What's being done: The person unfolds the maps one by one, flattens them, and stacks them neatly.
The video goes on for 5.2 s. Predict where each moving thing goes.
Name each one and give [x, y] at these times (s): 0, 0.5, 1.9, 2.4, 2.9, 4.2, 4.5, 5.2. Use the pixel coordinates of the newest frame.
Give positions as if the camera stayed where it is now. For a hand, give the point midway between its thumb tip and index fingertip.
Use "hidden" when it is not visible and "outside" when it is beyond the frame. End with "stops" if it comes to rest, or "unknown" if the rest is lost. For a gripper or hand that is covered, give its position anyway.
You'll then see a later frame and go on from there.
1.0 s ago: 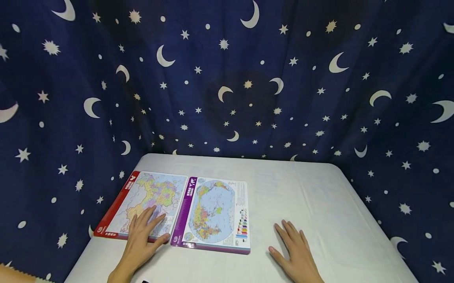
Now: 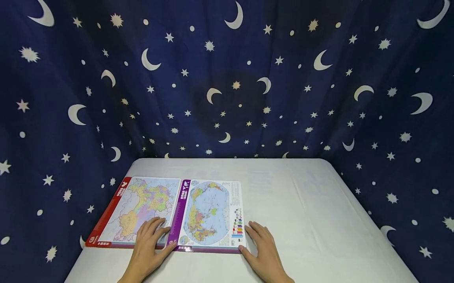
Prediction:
purple-edged folding world map: [208, 215] [208, 214] [216, 208] [220, 206] [234, 208] [266, 205] [270, 206] [274, 206]
right hand: [250, 239] [248, 241] [263, 228] [273, 226] [296, 225] [342, 232] [349, 232] [358, 233]

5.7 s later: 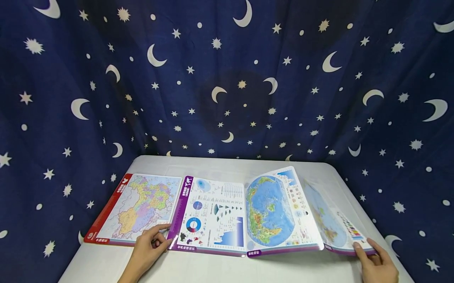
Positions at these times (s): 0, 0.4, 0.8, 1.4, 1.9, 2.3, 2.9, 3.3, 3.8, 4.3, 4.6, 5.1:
left hand: [178, 234] [178, 235] [178, 235] [178, 234] [174, 233] [172, 233] [169, 233] [165, 233] [151, 228] [108, 226] [99, 228] [100, 231]
right hand: [373, 242] [383, 247] [391, 251] [390, 254] [367, 243] [328, 231] [254, 229] [213, 236] [191, 238] [180, 234] [176, 234] [170, 237]

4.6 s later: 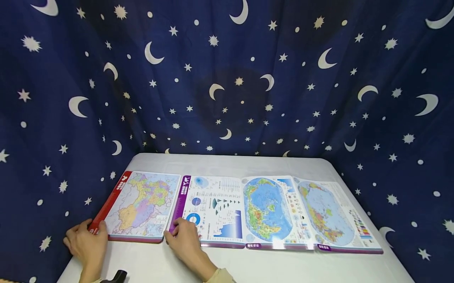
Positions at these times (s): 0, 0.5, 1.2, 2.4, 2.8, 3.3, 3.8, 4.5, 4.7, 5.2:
red-edged folding China map: [136, 205] [136, 204] [136, 206] [145, 203] [157, 203] [173, 205] [186, 207] [205, 208] [207, 209] [209, 210]
left hand: [99, 224] [100, 227] [101, 230] [113, 231] [126, 233] [141, 235] [156, 236] [174, 236] [176, 236] [179, 236]
right hand: [176, 230] [170, 233] [171, 231] [177, 229] [189, 230] [206, 232] [222, 234] [246, 234] [248, 235] [251, 237]

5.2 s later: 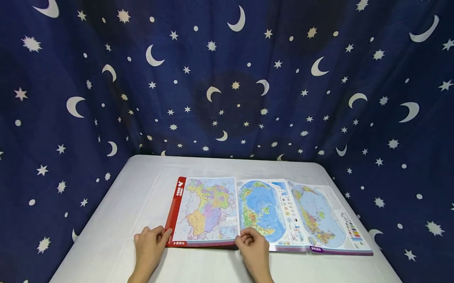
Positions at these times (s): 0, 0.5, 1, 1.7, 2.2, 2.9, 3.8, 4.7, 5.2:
red-edged folding China map: [204, 211] [204, 210] [210, 206] [233, 203] [244, 200] [260, 199] [267, 204] [270, 209] [269, 213]
right hand: [245, 239] [244, 238] [253, 231] [292, 221] [309, 223] [336, 231] [360, 240] [377, 246] [386, 252]

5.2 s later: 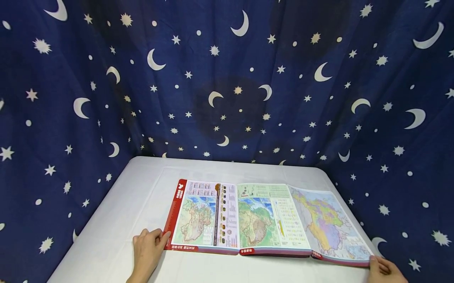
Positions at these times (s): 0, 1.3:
right hand: [388, 260] [382, 252]

